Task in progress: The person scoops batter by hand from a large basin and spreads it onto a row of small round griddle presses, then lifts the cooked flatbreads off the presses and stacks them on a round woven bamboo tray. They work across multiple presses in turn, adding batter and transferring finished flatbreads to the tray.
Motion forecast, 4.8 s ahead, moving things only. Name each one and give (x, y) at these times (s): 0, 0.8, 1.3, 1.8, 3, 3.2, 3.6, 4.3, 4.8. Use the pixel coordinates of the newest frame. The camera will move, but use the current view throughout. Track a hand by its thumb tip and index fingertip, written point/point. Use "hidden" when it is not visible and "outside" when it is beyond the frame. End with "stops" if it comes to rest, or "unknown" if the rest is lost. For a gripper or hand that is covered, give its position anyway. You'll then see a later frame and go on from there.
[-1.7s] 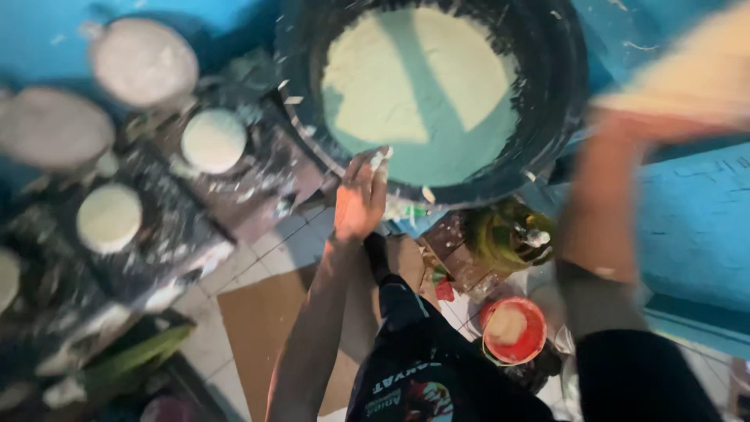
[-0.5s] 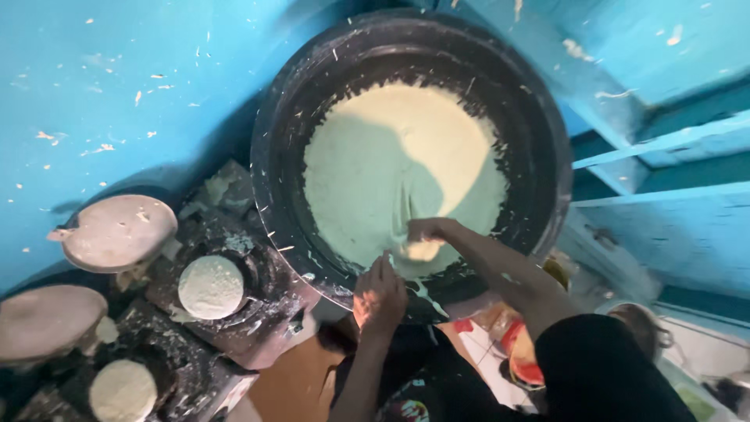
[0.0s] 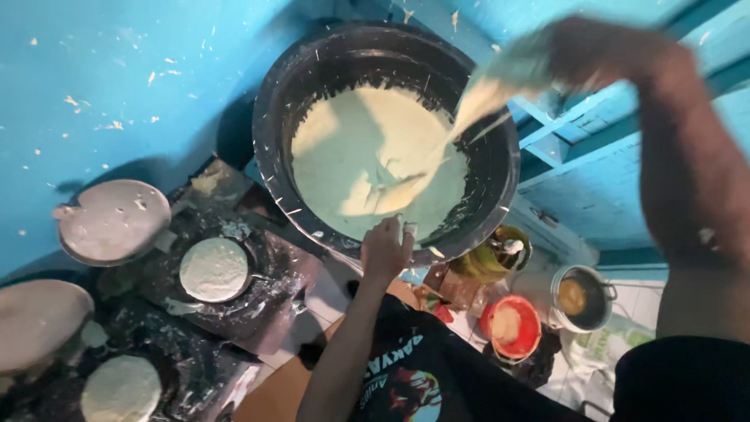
handful of sticky dough: (498, 84) (429, 177) (420, 179) (408, 174) (204, 263) (201, 277) (200, 269) (243, 226) (261, 251)
thin round flatbread: (214, 270) (214, 270) (214, 270) (209, 274) (120, 390) (131, 382) (118, 390) stops
left hand: (407, 232)/(399, 219) (151, 289)/(160, 289) (172, 295)/(153, 299) (213, 315)/(210, 273) (156, 421)/(137, 386) (146, 413)/(128, 374) (160, 419)/(127, 384) outside/(132, 404) (125, 420)/(105, 405)
right hand: (532, 85)/(515, 64) (447, 140)/(419, 157) (432, 153)/(411, 160) (423, 163)/(404, 165) (199, 272)/(194, 261) (199, 309)/(188, 300) (204, 291)/(193, 281) (238, 223)/(224, 220) (268, 245)/(248, 245)

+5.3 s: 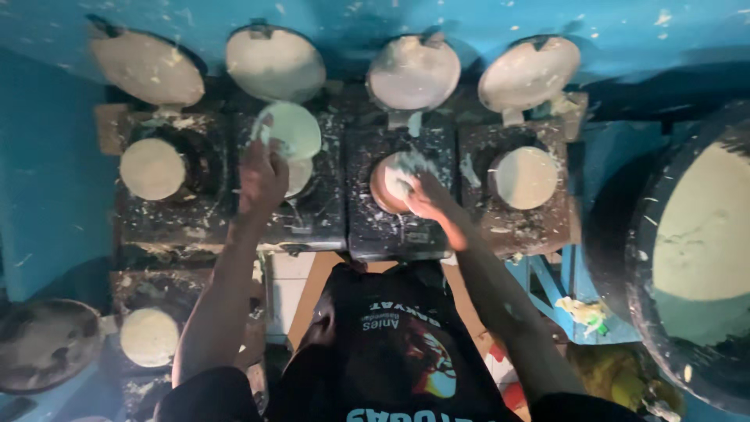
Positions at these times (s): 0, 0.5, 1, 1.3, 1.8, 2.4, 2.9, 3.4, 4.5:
handful of sticky dough: (404, 176) (415, 171) (412, 173) (412, 172) (394, 172) (375, 202) (479, 195) (401, 186) (298, 150)
thin round flatbread: (288, 131) (275, 167) (275, 163) (276, 164) (281, 163) (285, 161) (282, 155) (188, 179) (91, 357)
left hand: (278, 157)/(270, 134) (278, 207)/(282, 167) (275, 202)/(271, 162) (278, 204)/(276, 164) (276, 195)/(267, 151) (290, 171)/(267, 152) (310, 166)/(266, 143) (180, 188)/(127, 179) (176, 370)/(141, 348)
right hand: (401, 198)/(392, 178) (401, 186)/(405, 170) (393, 179)/(394, 164) (391, 176)/(393, 161) (365, 197)/(360, 188) (377, 186)/(364, 191) (472, 188)/(459, 190) (409, 162)/(388, 163) (284, 152)/(298, 133)

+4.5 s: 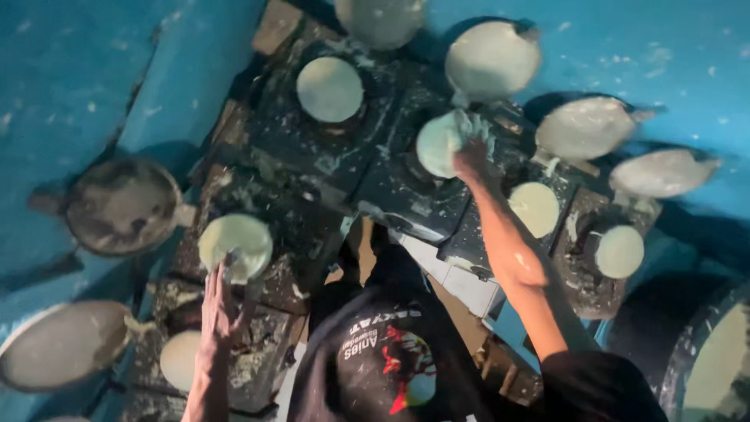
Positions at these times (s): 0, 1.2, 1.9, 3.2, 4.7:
handful of sticky dough: (448, 141) (513, 154) (461, 161) (502, 159) (522, 145)
left hand: (252, 292)/(227, 255) (363, 102)/(332, 62) (338, 92)/(313, 49) (300, 33)/(295, 26) (314, 72)/(297, 52)
right hand: (438, 137)/(452, 126) (528, 135)/(520, 126) (474, 140)/(447, 145) (522, 143)/(484, 136) (550, 144)/(513, 124)

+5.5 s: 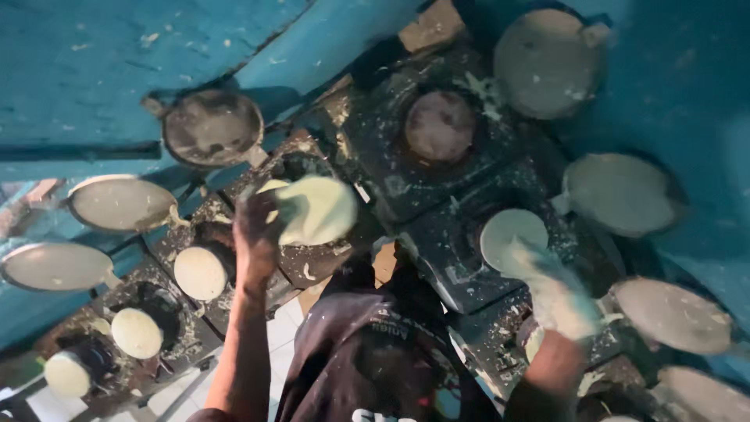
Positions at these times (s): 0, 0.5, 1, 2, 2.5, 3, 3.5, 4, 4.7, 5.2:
handful of sticky dough: (553, 291) (486, 149) (467, 119) (445, 113) (510, 112) (402, 194) (263, 217) (275, 213) (291, 194) (323, 167)
thin round flatbread: (316, 210) (280, 211) (284, 211) (280, 207) (280, 207) (219, 201) (186, 275) (200, 268) (191, 274) (196, 270)
left hand: (289, 217)/(268, 187) (263, 219)/(239, 194) (309, 262)/(302, 231) (301, 264)/(296, 220) (288, 254)/(292, 220) (196, 215)/(157, 189) (205, 300)/(176, 274) (229, 296)/(200, 264) (222, 306)/(188, 278) (229, 303)/(203, 275)
right hand: (603, 277)/(570, 238) (455, 159)/(458, 139) (443, 144)/(458, 138) (425, 126)/(443, 108) (509, 99)/(523, 102) (403, 166)/(383, 162) (250, 229)/(235, 207) (258, 233)/(251, 202) (274, 199)/(277, 170) (309, 161)/(314, 132)

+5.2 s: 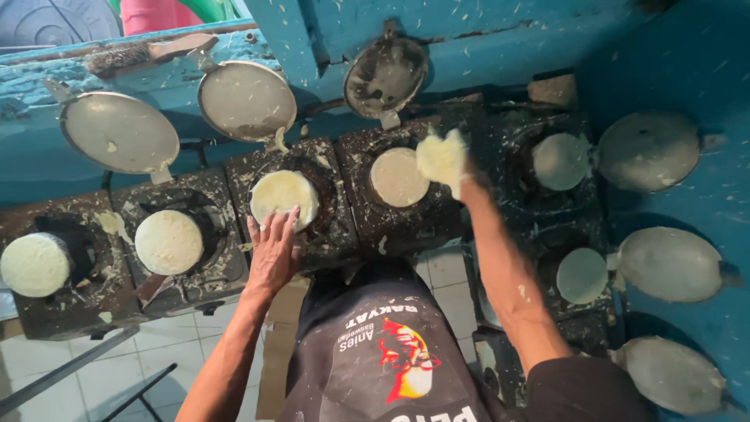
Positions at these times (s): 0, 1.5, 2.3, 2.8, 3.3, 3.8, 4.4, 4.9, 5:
handful of sticky dough: (442, 158) (290, 200) (284, 196) (334, 180) (284, 218) (186, 239) (187, 237) (192, 224) (174, 234)
thin round flatbread: (284, 200) (149, 243) (159, 240) (164, 240) (69, 229) (15, 267) (10, 266) outside outside
left hand: (294, 248)/(293, 207) (186, 269)/(149, 230) (210, 271)/(172, 232) (202, 267)/(177, 231) (55, 235)/outside (52, 298)/(12, 265) (52, 298)/(5, 258) (11, 305)/outside (5, 307)/outside
right hand: (436, 148)/(447, 127) (268, 214)/(272, 184) (264, 211)/(268, 176) (335, 152)/(326, 151) (275, 204)/(271, 200) (169, 262)/(166, 236) (177, 250)/(175, 220) (167, 237)/(176, 211) (153, 245)/(160, 220)

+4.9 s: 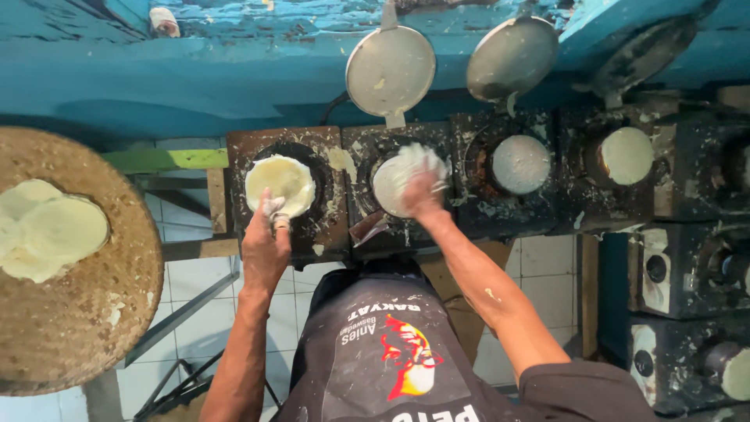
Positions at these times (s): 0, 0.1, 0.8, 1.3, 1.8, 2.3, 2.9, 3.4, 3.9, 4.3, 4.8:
handful of sticky dough: (412, 172) (403, 179) (476, 165) (412, 224) (332, 249) (299, 261) (324, 207) (302, 179) (295, 183) (298, 173) (355, 184)
thin round flatbread: (280, 186) (280, 185) (278, 184) (171, 191) (39, 241) (63, 263) (57, 269) stops
left hand: (286, 220)/(268, 188) (283, 220)/(263, 191) (309, 207)/(273, 170) (125, 211)/(102, 197) outside (41, 284)/outside (144, 270)/(133, 240) (213, 196)/(245, 183) (221, 202)/(244, 187) (222, 204)/(236, 189) (215, 242)/(219, 220)
right hand: (387, 181)/(396, 157) (386, 186)/(386, 163) (506, 145)/(474, 146) (426, 192)/(392, 197) (340, 216)/(314, 219) (299, 241)/(292, 231) (310, 206)/(307, 178) (286, 195)/(284, 167) (285, 192)/(286, 170) (296, 183)/(299, 166) (362, 182)/(351, 174)

